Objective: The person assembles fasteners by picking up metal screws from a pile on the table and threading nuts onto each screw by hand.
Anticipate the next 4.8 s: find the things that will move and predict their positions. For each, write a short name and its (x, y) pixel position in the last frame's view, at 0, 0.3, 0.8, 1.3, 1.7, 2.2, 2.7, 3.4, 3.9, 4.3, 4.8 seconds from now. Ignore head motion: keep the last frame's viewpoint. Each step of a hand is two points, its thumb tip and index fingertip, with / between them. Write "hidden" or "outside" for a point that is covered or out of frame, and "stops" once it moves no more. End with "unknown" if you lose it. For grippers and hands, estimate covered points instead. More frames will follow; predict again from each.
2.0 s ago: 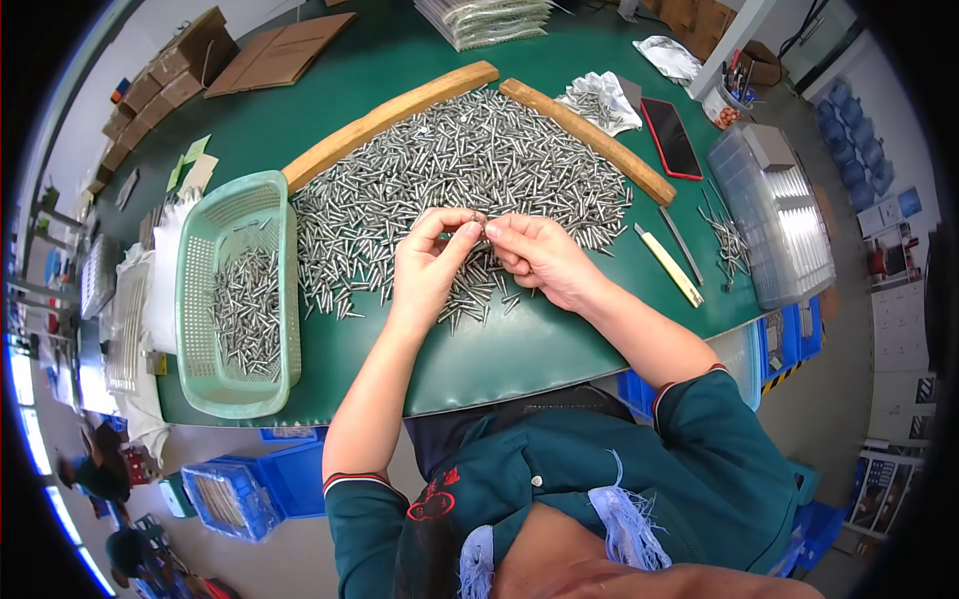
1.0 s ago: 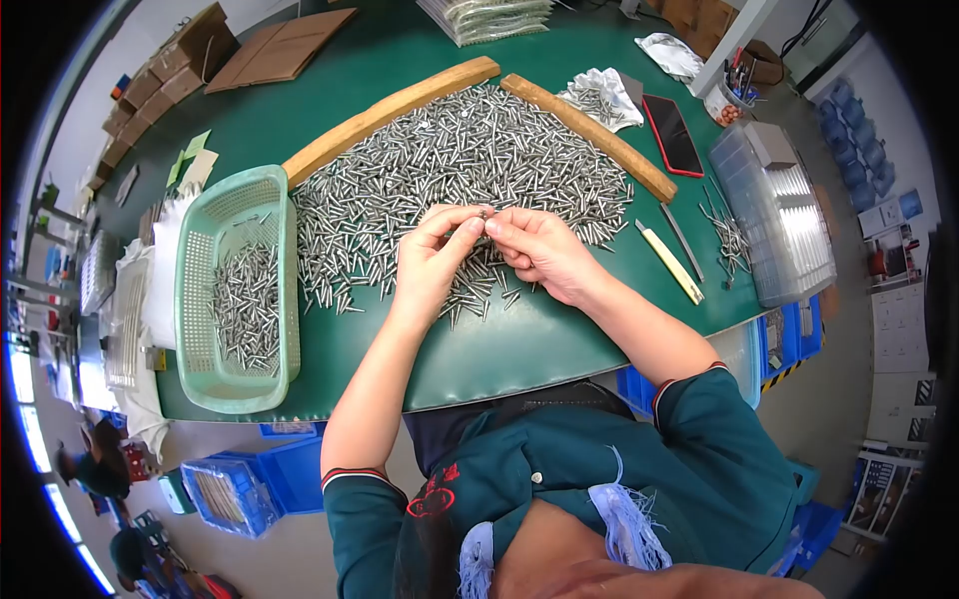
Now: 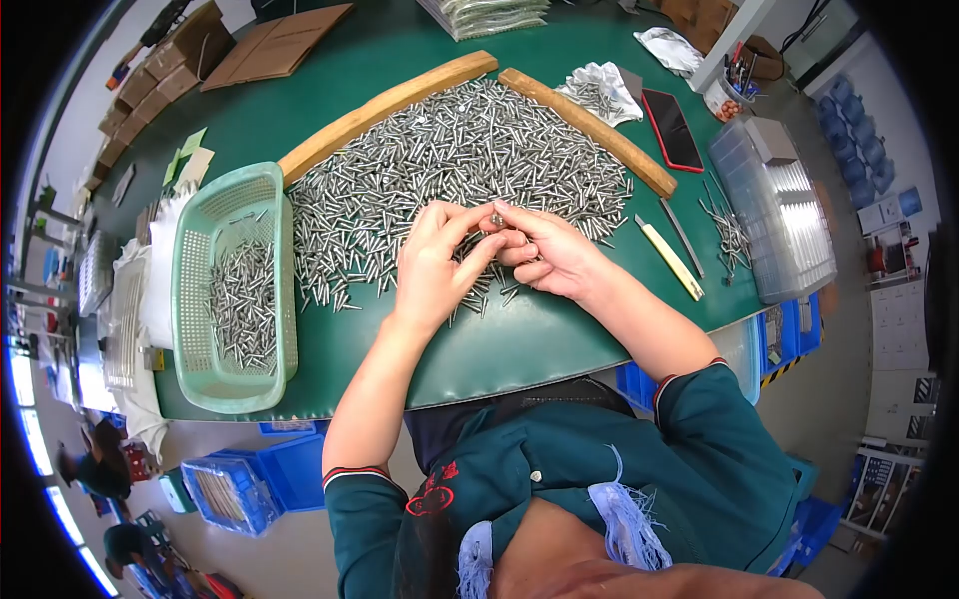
handful of metal screws: (530, 252) (535, 240) (544, 241) (529, 249) (529, 249) (528, 248) (524, 256) (526, 255) (526, 249) (523, 247) (539, 228)
metal screw: (496, 220) (520, 219) hidden hidden hidden hidden hidden hidden hidden hidden hidden
metal screw: hidden hidden hidden (468, 206) (480, 212) (485, 211) (487, 212) (485, 210) (497, 218) hidden hidden
left hand: (495, 240)/(490, 206) (461, 217)/(454, 190) (467, 263)/(462, 228) (458, 214)/(458, 198) (469, 224)/(472, 204) (448, 211)/(442, 195) (480, 220)/(489, 204) (480, 221)/(487, 205) (496, 238)/(488, 208) (497, 239)/(497, 212) (483, 255)/(478, 219)
right hand: (504, 203)/(487, 228) (521, 194)/(500, 215) (528, 174)/(549, 221) (494, 210)/(487, 226) (494, 212)/(494, 227) (496, 210)/(481, 221) (494, 214)/(498, 239) (496, 211)/(497, 237) (504, 202)/(485, 230) (509, 196)/(491, 224) (533, 174)/(518, 195)

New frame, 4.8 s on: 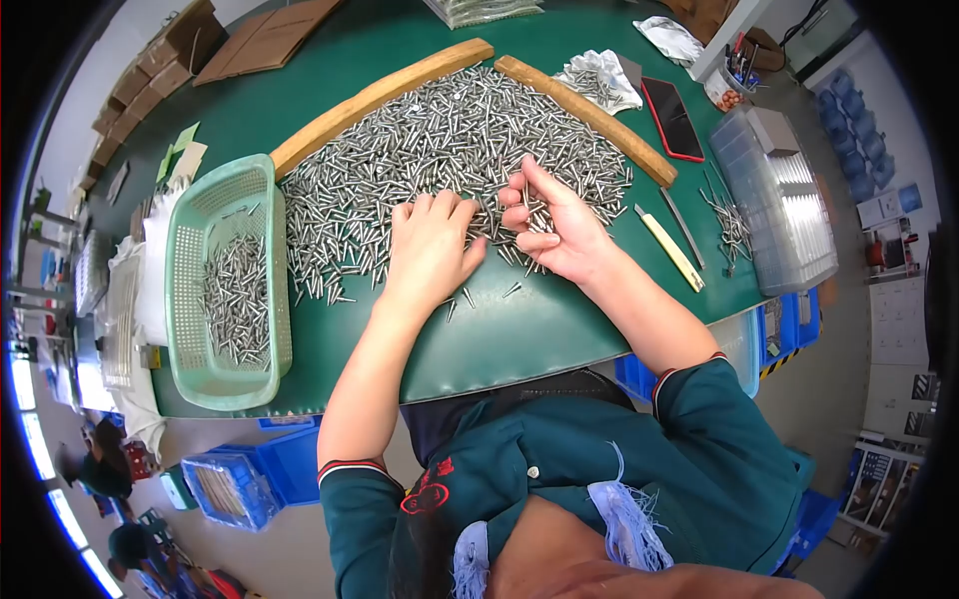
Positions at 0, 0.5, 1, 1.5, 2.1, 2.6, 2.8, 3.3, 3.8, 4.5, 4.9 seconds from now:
handful of metal screws: (536, 217) (526, 239) (523, 238) (523, 244) (519, 252) (517, 248) (521, 246) (524, 234) (527, 241) (516, 255) (523, 247)
metal screw: hidden (455, 195) (474, 199) (479, 205) (481, 203) (489, 217) (488, 208) hidden hidden hidden hidden
left hand: (480, 245)/(474, 208) (459, 207)/(454, 195) (470, 213)/(468, 203) (474, 221)/(476, 197) (479, 218)/(470, 201) (492, 233)/(485, 208) (496, 235)/(484, 198) (440, 272)/(424, 222) (453, 222)/(449, 213) (464, 211)/(470, 192) (455, 201)/(458, 182)
right hand: (530, 162)/(515, 184) (495, 195)/(486, 215) (493, 197)/(482, 213) (489, 205)/(482, 219) (489, 198)/(484, 222) (493, 195)/(480, 234) (497, 192)/(474, 227) (506, 193)/(474, 209) (509, 180)/(498, 225) (487, 204)/(471, 226) (512, 181)/(492, 196)

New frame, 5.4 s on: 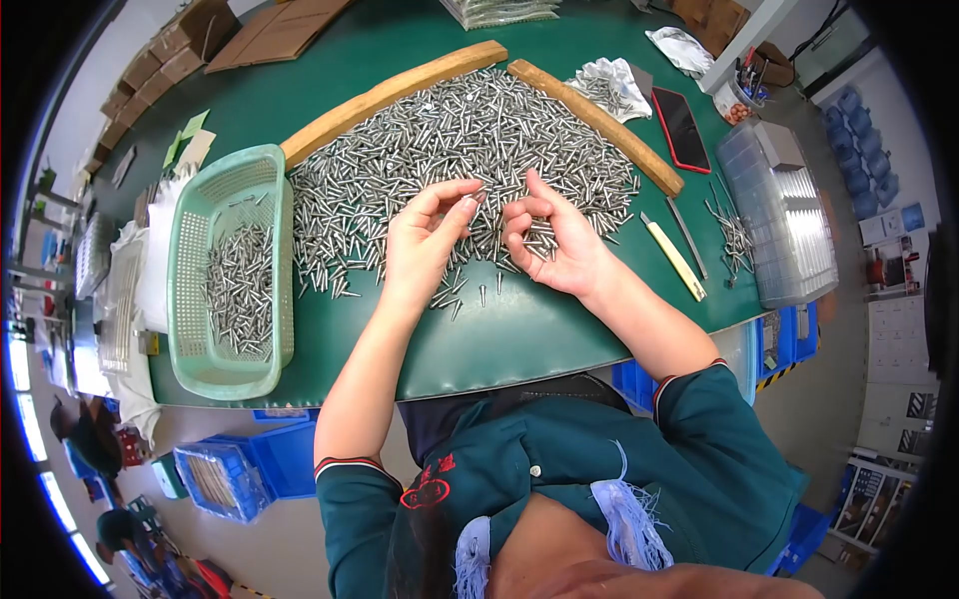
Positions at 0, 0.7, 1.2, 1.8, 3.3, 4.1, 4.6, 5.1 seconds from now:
metal screw: (478, 196) (488, 205) (484, 204) (496, 208) hidden hidden hidden hidden
metal screw: hidden hidden hidden hidden hidden (474, 199) (488, 207) (496, 204)
left hand: (473, 202)/(477, 184) (479, 212)/(476, 197) (475, 207)/(475, 194) (490, 218)/(489, 201) (460, 219)/(459, 208) (467, 201)/(469, 191) (480, 213)/(481, 199) (484, 212)/(489, 194)
right hand: (535, 175)/(544, 209) (497, 204)/(491, 217) (500, 206)/(487, 213) (507, 200)/(494, 215) (533, 172)/(510, 180) (495, 209)/(489, 219) (499, 205)/(492, 211) (501, 212)/(499, 205)

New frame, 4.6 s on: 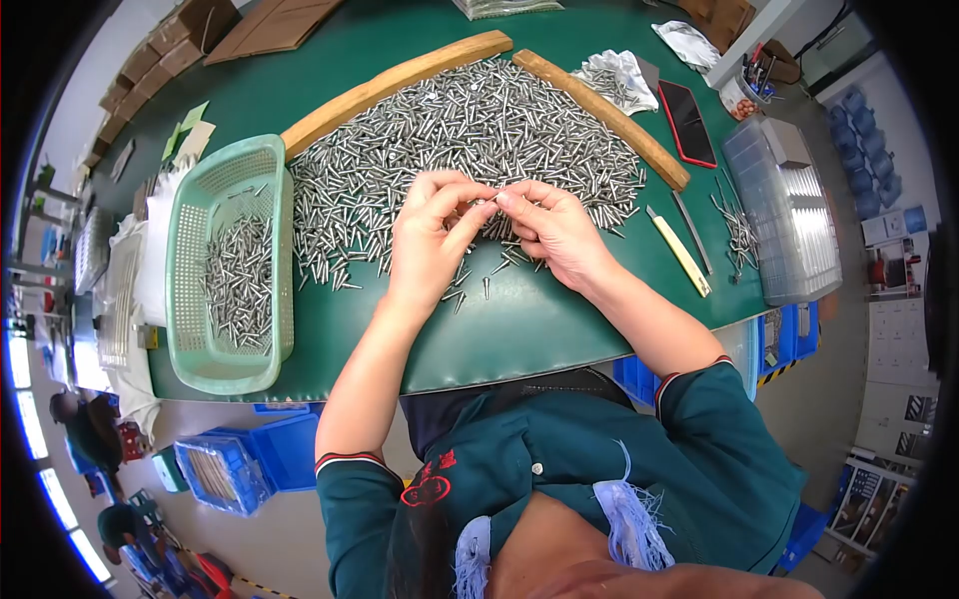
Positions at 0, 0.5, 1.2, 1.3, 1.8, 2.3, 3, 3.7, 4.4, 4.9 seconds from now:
left hand: (485, 204)/(486, 190) (489, 203)/(495, 185) (489, 198)/(496, 182) (488, 199)/(495, 183) (509, 222)/(504, 181) (490, 204)/(481, 190) (490, 207)/(482, 200) (493, 206)/(488, 205) stops

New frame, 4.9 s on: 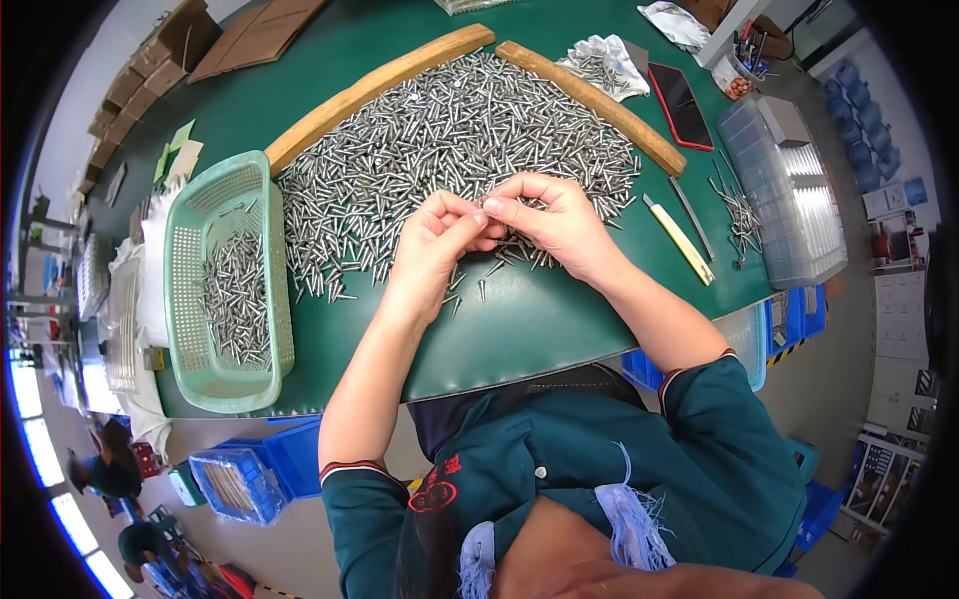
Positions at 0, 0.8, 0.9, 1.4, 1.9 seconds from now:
handful of metal screws: hidden (526, 229) (525, 230) (499, 139) (461, 35)
left hand: (479, 213)/(477, 211) (467, 204)/(468, 203) (470, 204)/(466, 196) (465, 205)/(455, 174) (448, 199)/(447, 180)
right hand: (495, 204)/(487, 211) (501, 190)/(488, 208) (495, 193)/(482, 205) (601, 61)/(595, 69) outside

